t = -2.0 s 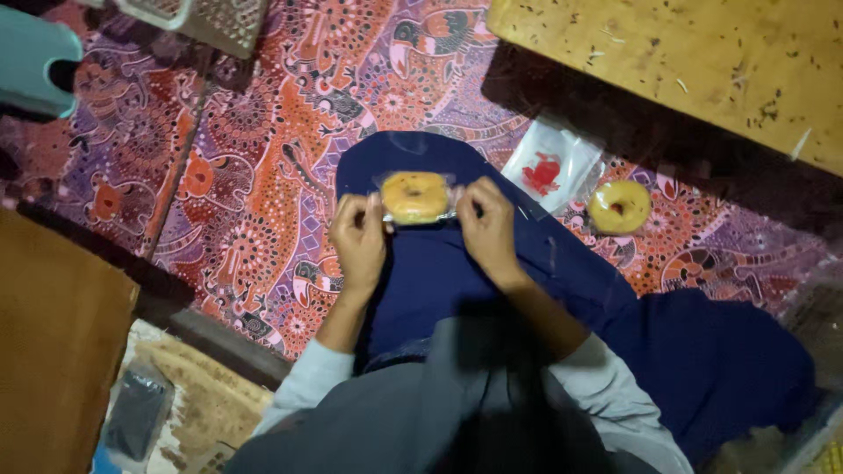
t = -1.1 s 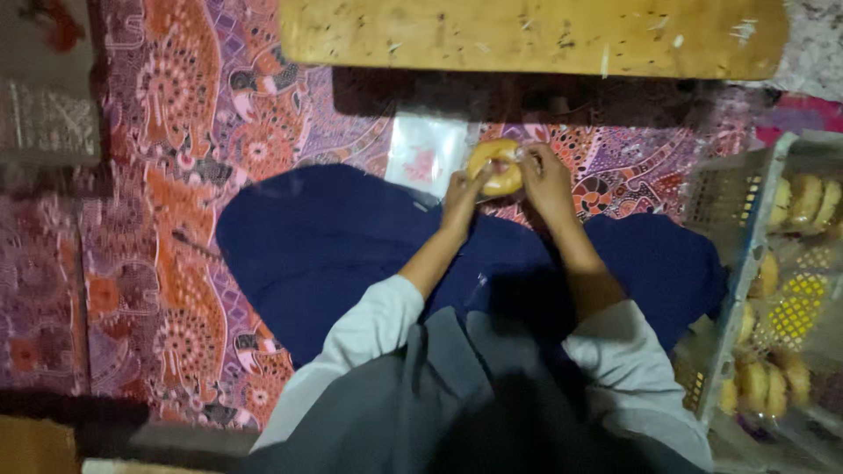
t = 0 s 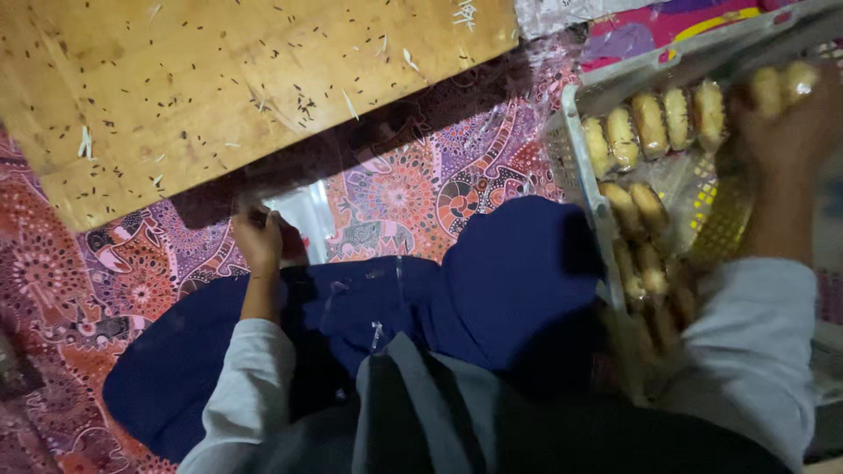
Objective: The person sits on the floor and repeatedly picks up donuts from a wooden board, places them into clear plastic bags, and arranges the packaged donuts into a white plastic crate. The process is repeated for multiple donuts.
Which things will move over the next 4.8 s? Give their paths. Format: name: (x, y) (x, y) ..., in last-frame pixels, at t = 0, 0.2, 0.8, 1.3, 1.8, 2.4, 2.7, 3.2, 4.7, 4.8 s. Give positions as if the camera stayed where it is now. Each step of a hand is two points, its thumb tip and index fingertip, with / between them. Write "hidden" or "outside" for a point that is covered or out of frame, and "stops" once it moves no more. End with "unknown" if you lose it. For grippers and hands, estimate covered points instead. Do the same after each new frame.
clear plastic bag with red logo: hidden hidden hidden (267, 242) (233, 255) (223, 196) (186, 134) (152, 128) (151, 409) (157, 433)
left hand: (277, 213)/(263, 209) (275, 221)/(259, 217) (267, 195)/(262, 203) (251, 230)/(234, 222) (221, 239)/(211, 230) (187, 182)/(176, 146) (130, 139)/(128, 131) (101, 140)/(114, 111) (120, 426)/(119, 414) (133, 429)/(139, 413)

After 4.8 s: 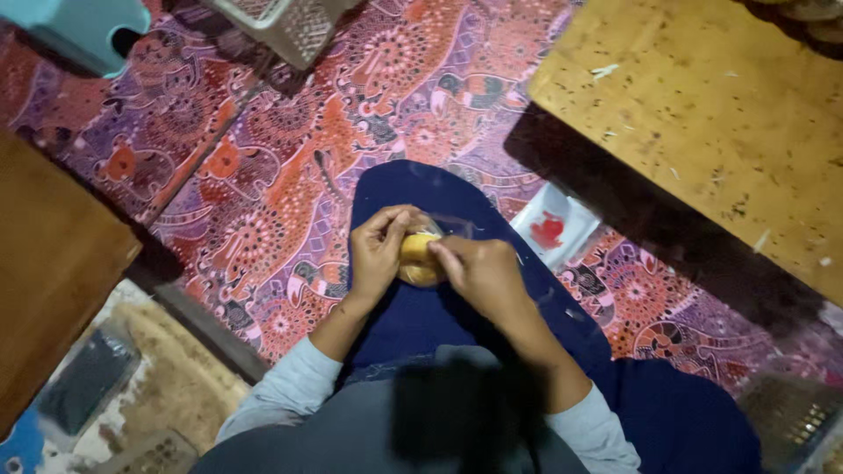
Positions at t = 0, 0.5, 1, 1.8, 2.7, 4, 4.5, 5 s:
sprinkle and cheese donut: (420, 257) (422, 273) (438, 233) (429, 228) (628, 255) hidden (631, 268) (631, 268)
clear plastic bag with red logo: (429, 242) (423, 269) (432, 225) (426, 230) (626, 256) hidden (628, 271) (628, 271)
clear plastic bag with red logo: hidden hidden hidden hidden (559, 230) (670, 156) (770, 165) (720, 124)
left hand: (405, 215)/(414, 210) (418, 239)/(422, 231) (432, 249)/(430, 229) (389, 227)/(388, 245) (550, 213)/(567, 193) (655, 198)/(639, 141) (778, 126)/(777, 118) (721, 110)/(733, 107)
right hand: (440, 242)/(442, 237) (427, 237)/(419, 209) (453, 264)/(458, 229) (460, 222)/(467, 234) (628, 252)/(660, 246) (671, 199)/(704, 172) (781, 211)/(767, 200) outside

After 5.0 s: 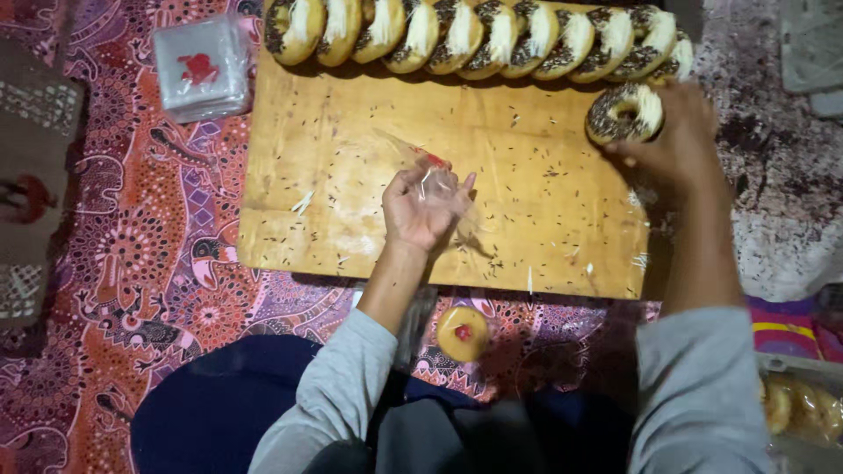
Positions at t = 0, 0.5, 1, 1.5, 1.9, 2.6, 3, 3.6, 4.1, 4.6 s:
sprinkle and cheese donut: (624, 116) (501, 211) (501, 211) (501, 211) (501, 211) (501, 211) (507, 210) (376, 276) (236, 427) outside
clear plastic bag with red logo: (428, 178) (430, 243) (393, 266) (422, 289) (426, 297) (435, 277) (397, 253) (394, 270) (262, 402) outside
left hand: (417, 169)/(424, 161) (401, 197)/(417, 201) (361, 226)/(369, 224) (389, 268)/(394, 263) (396, 278)/(402, 266) (409, 256)/(421, 234) (363, 231)/(377, 233) (377, 314)/(356, 270) outside outside/(185, 472)
right hand: (600, 161)/(643, 88) (440, 271)/(439, 233) (395, 319)/(414, 275) (404, 334)/(413, 300) (511, 356)/(530, 328) (405, 322)/(405, 287) (511, 242)/(540, 178) (369, 311)/(411, 261) (262, 449)/(254, 411) outside

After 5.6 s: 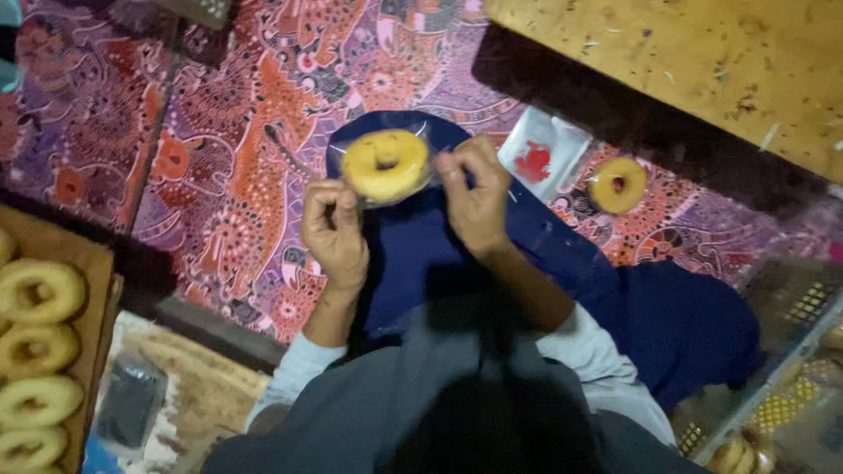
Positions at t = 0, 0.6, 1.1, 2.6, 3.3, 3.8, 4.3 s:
sprinkle and cheese donut: (385, 165) (623, 185) (620, 195) stops
sprinkle and cheese donut: outside outside outside outside outside outside (409, 138)
clear plastic bag with red logo: (386, 167) (619, 187) (620, 196) stops
clear plastic bag with red logo: hidden (555, 166) (553, 170) outside outside outside (410, 133)
left hand: (351, 197)/(356, 208) (543, 151)/(558, 115) (547, 153)/(556, 141) outside outside (533, 32)/(526, 10) (387, 140)/(392, 130)
right hand: (449, 171)/(455, 185) (654, 183)/(663, 178) (587, 134)/(617, 128) outside outside outside (432, 142)/(429, 121)

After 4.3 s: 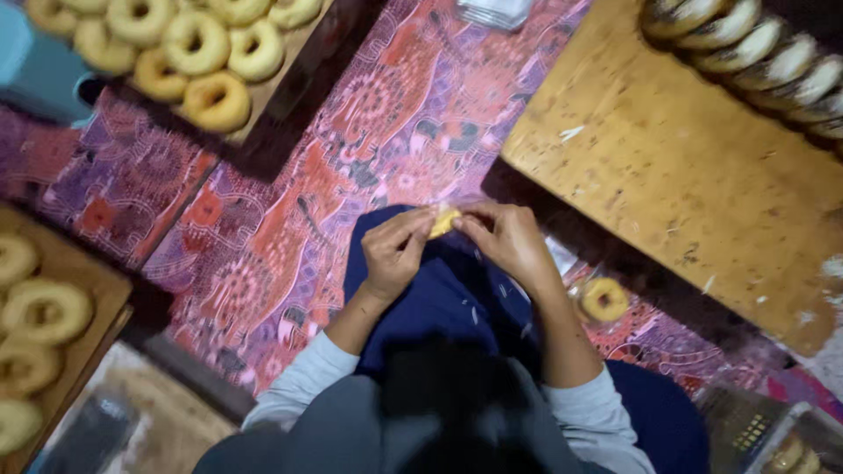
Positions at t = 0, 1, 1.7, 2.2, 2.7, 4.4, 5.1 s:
sprinkle and cheese donut: (603, 299) (603, 299) (603, 299) (603, 299) (598, 288) outside outside
sprinkle and cheese donut: (444, 221) (413, 241) (417, 252) (632, 293) (634, 286) outside outside
clear plastic bag with red logo: (445, 217) (412, 243) (414, 253) (626, 293) (620, 282) hidden hidden
left hand: (425, 220)/(430, 212) (400, 255)/(387, 233) (384, 251)/(383, 271) (592, 267)/(582, 254) (622, 274)/(614, 268) (555, 229)/(553, 224) (547, 231)/(548, 229)
right hand: (461, 227)/(460, 210) (429, 267)/(432, 235) (445, 248)/(453, 260) (636, 293)/(642, 292) (637, 287)/(620, 282) outside outside

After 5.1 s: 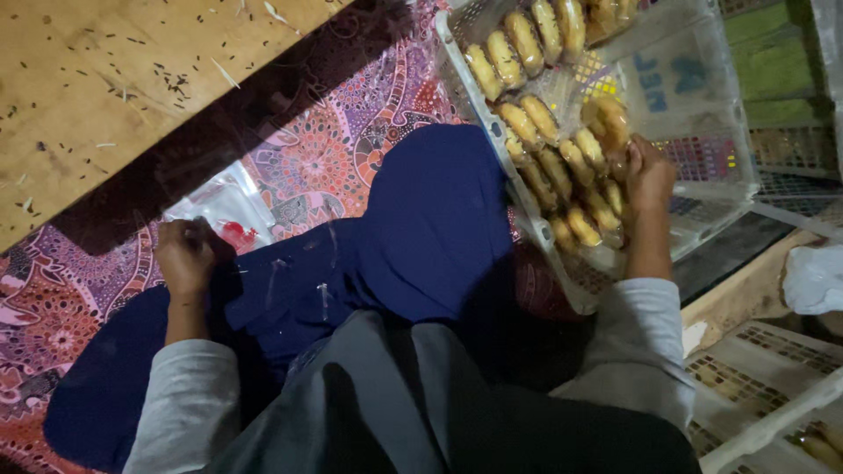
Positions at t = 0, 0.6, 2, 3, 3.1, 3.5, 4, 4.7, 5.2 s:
sprinkle and cheese donut: (605, 125) hidden (610, 149) (592, 145) (589, 150) (575, 175) (608, 156) (536, 225) hidden
clear plastic bag with red logo: (224, 220) (225, 233) (250, 243) (255, 235) (248, 240) (232, 243) (268, 232) (220, 254) outside
left hand: (198, 234)/(193, 233) (204, 240)/(199, 243) (216, 241)/(218, 238) (216, 243)/(220, 241) (214, 240)/(218, 239) (199, 232)/(190, 229) (231, 226)/(225, 225) (215, 233)/(208, 223) outside
right hand: (622, 146)/(621, 136) (579, 122)/(599, 95) (537, 131)/(571, 93) (601, 145)/(604, 139) (568, 148)/(566, 145) (474, 147)/(482, 122) (619, 150)/(623, 147) (246, 244)/(222, 225) outside

